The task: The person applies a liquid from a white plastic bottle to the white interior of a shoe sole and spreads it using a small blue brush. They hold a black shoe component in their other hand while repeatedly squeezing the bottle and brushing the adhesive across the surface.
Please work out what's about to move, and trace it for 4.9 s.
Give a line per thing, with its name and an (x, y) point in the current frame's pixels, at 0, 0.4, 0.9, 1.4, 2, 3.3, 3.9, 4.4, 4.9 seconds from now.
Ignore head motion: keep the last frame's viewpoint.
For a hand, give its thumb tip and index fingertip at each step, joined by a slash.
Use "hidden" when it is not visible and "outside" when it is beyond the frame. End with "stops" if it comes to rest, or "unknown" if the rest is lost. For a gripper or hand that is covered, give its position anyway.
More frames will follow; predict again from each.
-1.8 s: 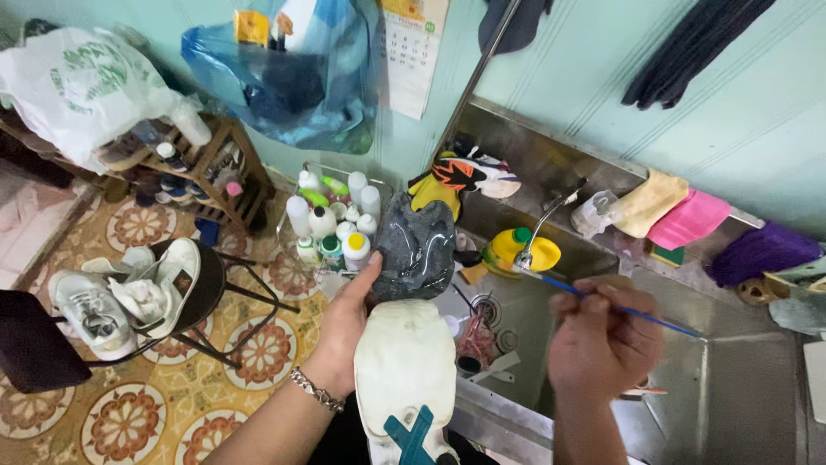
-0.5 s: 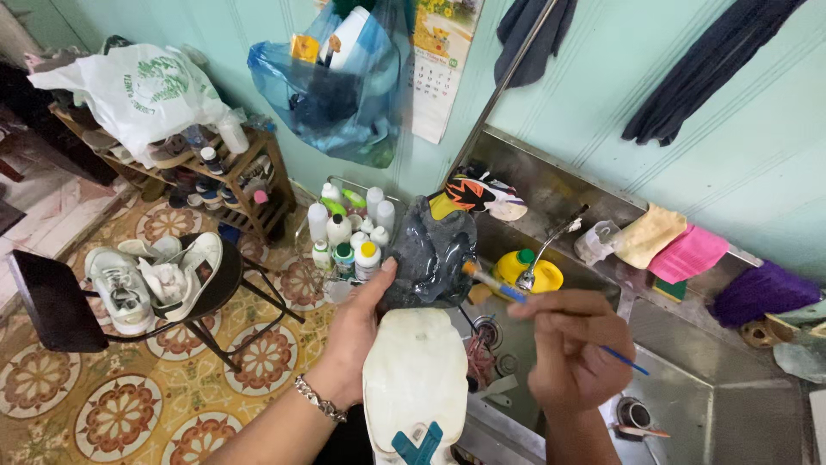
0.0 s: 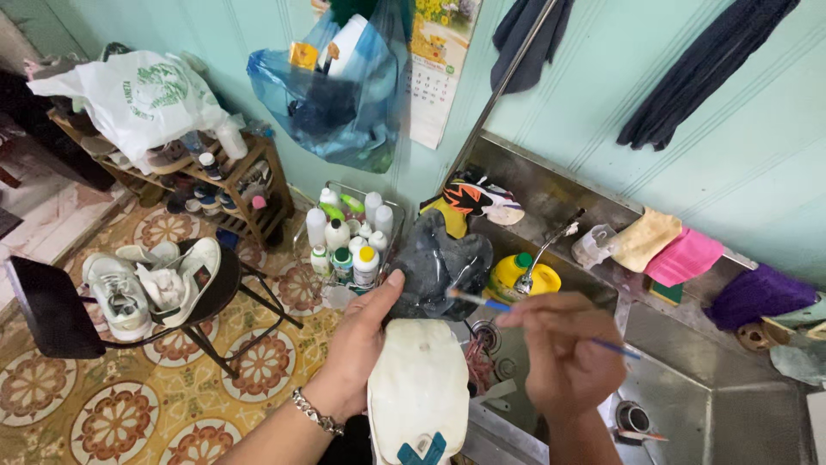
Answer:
blue paintbrush with orange bristles: (542, 322) (544, 319) (539, 318) (549, 309) (560, 307) (490, 343) (500, 336) (479, 336) (503, 348)
left hand: (396, 279)/(426, 291) (395, 280)/(427, 289) (395, 282)/(427, 292) (390, 281)/(423, 291) (385, 280)/(418, 291) (386, 274)/(416, 291) (384, 274)/(413, 290) (383, 274)/(410, 287) (388, 277)/(419, 292)
right hand: (533, 306)/(540, 305) (537, 307)/(550, 309) (525, 306)/(531, 311) (532, 307)/(538, 308) (546, 310)/(563, 310) (490, 331)/(500, 340) (495, 322)/(503, 327) (475, 336)/(486, 341) (484, 332)/(495, 343)

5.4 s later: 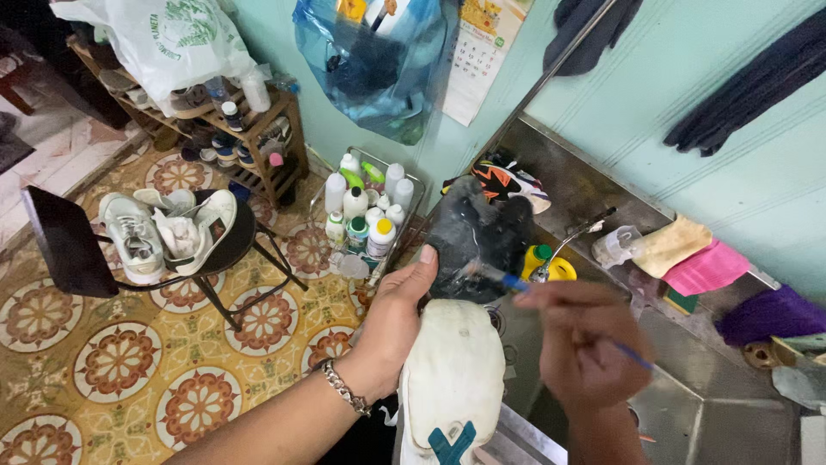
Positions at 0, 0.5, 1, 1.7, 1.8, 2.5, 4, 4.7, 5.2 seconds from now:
white sneaker with peeled-back black outsole: (456, 333) (456, 332) (463, 325) (464, 317) stops
blue paintbrush with orange bristles: (555, 313) (563, 326) (581, 260) (554, 283) (560, 257) (582, 259) (564, 288) (599, 295) (584, 305)
left hand: (428, 252)/(465, 273) (434, 256)/(471, 269) (450, 259)/(481, 275) (452, 262)/(484, 257) (456, 261)/(487, 262) (450, 260)/(481, 268) (452, 264)/(476, 275) (449, 262)/(478, 271) (446, 267)/(473, 274)
right hand: (548, 313)/(556, 322) (554, 304)/(567, 315) (561, 255)/(572, 260) (550, 253)/(557, 263) (548, 251)/(555, 262) (558, 262)/(564, 275) (561, 281)/(571, 298) (584, 291)/(599, 318) (568, 302)/(578, 327)

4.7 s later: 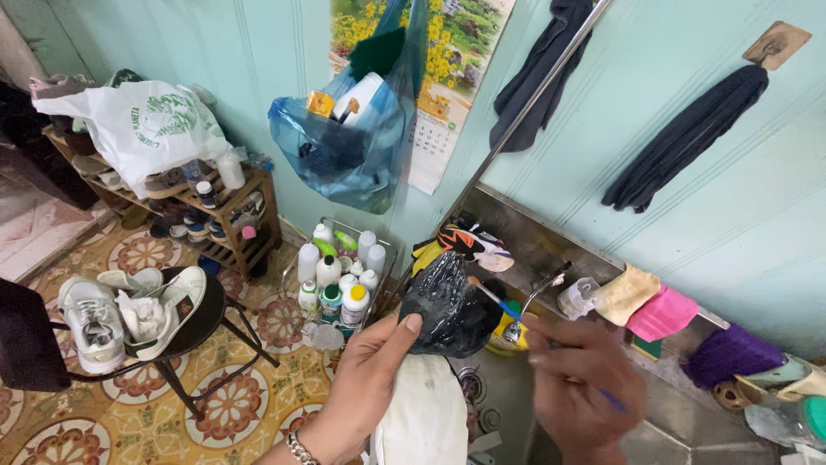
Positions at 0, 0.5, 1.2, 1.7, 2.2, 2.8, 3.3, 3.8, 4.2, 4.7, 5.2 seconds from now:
white sneaker with peeled-back black outsole: (429, 371) (428, 373) (425, 375) (420, 377) (415, 382) (417, 391) (419, 396) (424, 390) stops
blue paintbrush with orange bristles: (545, 341) (534, 351) (529, 361) (514, 391) (498, 407) (473, 395) (497, 380) (495, 375) (497, 389) (492, 368) (494, 370)
left hand: (414, 320)/(442, 327) (411, 325)/(438, 330) (410, 325)/(436, 335) (400, 319)/(428, 330) (390, 319)/(418, 329) (389, 321)/(415, 330) (384, 326)/(414, 334) (390, 327)/(424, 337) (396, 327)/(431, 336) (395, 330)/(427, 334) (400, 333)/(433, 339)
right hand: (532, 339)/(546, 363) (520, 349)/(530, 372) (512, 357)/(520, 376) (499, 381)/(514, 402) (489, 392)/(504, 413) (469, 395)/(482, 411) (489, 380)/(505, 394) (485, 376)/(499, 395) (482, 372)/(498, 395) (479, 357)/(494, 382) (480, 359)/(490, 383)

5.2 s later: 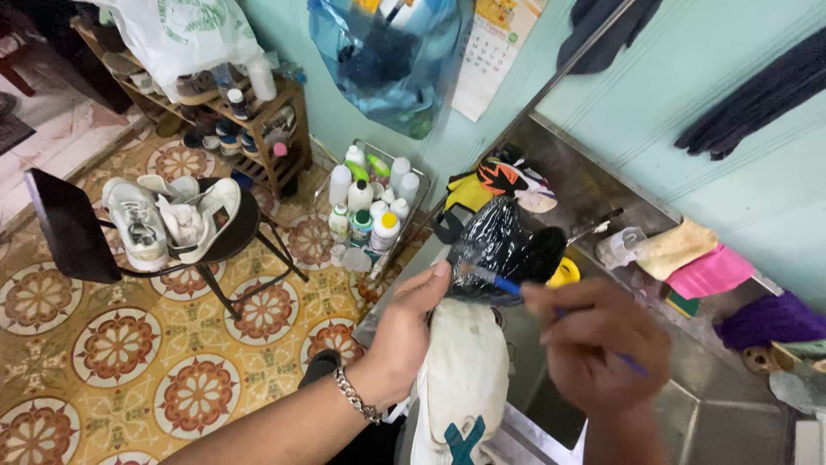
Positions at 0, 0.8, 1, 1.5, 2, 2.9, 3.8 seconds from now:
white sneaker with peeled-back black outsole: (469, 333) (471, 332) (473, 331) (469, 337) (464, 355) (461, 356) (457, 357)
blue paintbrush with orange bristles: (552, 318) (535, 334) (564, 311) (535, 317) (530, 332) (511, 364) (502, 365)
left hand: (442, 269)/(478, 278) (446, 271)/(480, 278) (446, 271)/(480, 277) (442, 274)/(465, 274) (442, 284)/(472, 288) (444, 271)/(452, 308) (435, 271)/(450, 301)
right hand: (536, 305)/(546, 331) (527, 334)/(536, 348) (546, 308)/(560, 331) (519, 308)/(536, 330) (513, 325)/(537, 347) (520, 397)/(524, 368) (495, 386)/(505, 384)

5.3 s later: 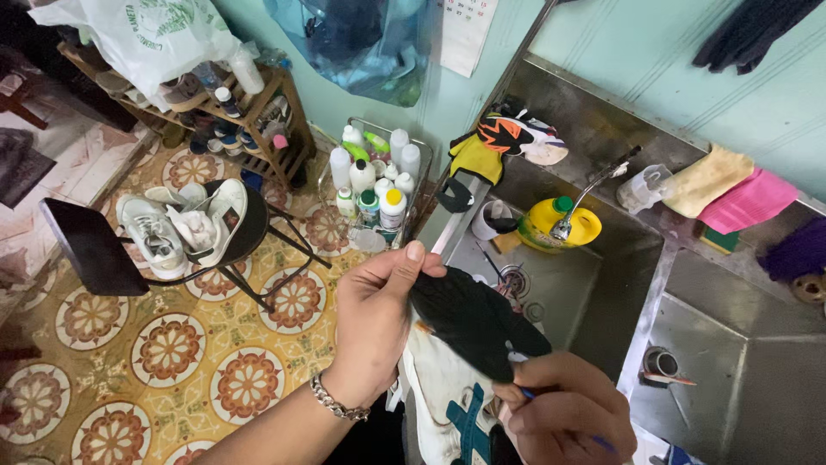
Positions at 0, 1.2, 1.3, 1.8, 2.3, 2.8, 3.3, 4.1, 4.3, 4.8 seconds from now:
white sneaker with peeled-back black outsole: (452, 364) (450, 321) (451, 320) (445, 313) (441, 311) (438, 314) (437, 315) (439, 307) stops
blue paintbrush with orange bristles: (516, 389) (522, 385) (536, 359) (532, 311) (495, 334) (508, 347) (542, 316) (549, 298) (520, 320) (527, 315)
left hand: (415, 249)/(437, 256) (402, 235)/(401, 269) (404, 226)/(393, 264) (392, 227)/(383, 263) (390, 225)/(383, 263) (384, 230)/(382, 268) (383, 234)/(380, 272) (389, 235)/(411, 254) stops
right hand: (499, 396)/(527, 414) (516, 376)/(535, 397) (519, 359)/(540, 381) (527, 316)/(532, 338) (493, 336)/(505, 354) (508, 355)/(513, 360) (529, 332)/(530, 347) (545, 311)/(549, 328) (519, 335)/(529, 342) (538, 317)/(542, 332)

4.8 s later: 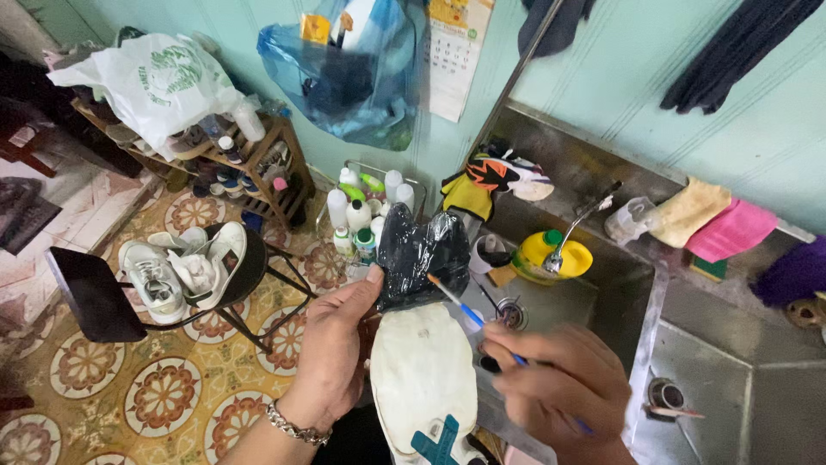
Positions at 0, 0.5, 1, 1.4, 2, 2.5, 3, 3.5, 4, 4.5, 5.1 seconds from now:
white sneaker with peeled-back black outsole: (423, 342) (420, 358) (391, 354) (394, 337) (409, 338) (446, 328) (413, 325) (407, 298) (402, 302) (440, 328) (418, 333)
blue paintbrush with orange bristles: (507, 351) (620, 337) (650, 375) (620, 361) (551, 365) (564, 335) (514, 291) (516, 281) (542, 291) (620, 317) (580, 354)
left hand: (376, 275)/(401, 288) (367, 273)/(391, 288) (342, 268)/(376, 269) (359, 276)/(381, 275) (385, 282)/(398, 296) (416, 282)/(428, 296) (392, 288)/(404, 304) (405, 266)/(416, 281) (399, 273)/(410, 289) (422, 275)/(422, 298) (382, 279)/(394, 289)
right hand: (518, 353)/(522, 368) (612, 323)/(630, 344) (645, 367)/(649, 365) (626, 361)/(624, 359) (547, 363)/(544, 368) (557, 332)/(557, 332) (500, 307)/(497, 304) (495, 280)/(498, 275) (537, 289)/(534, 294) (626, 318)/(637, 317) (567, 351)/(581, 350)

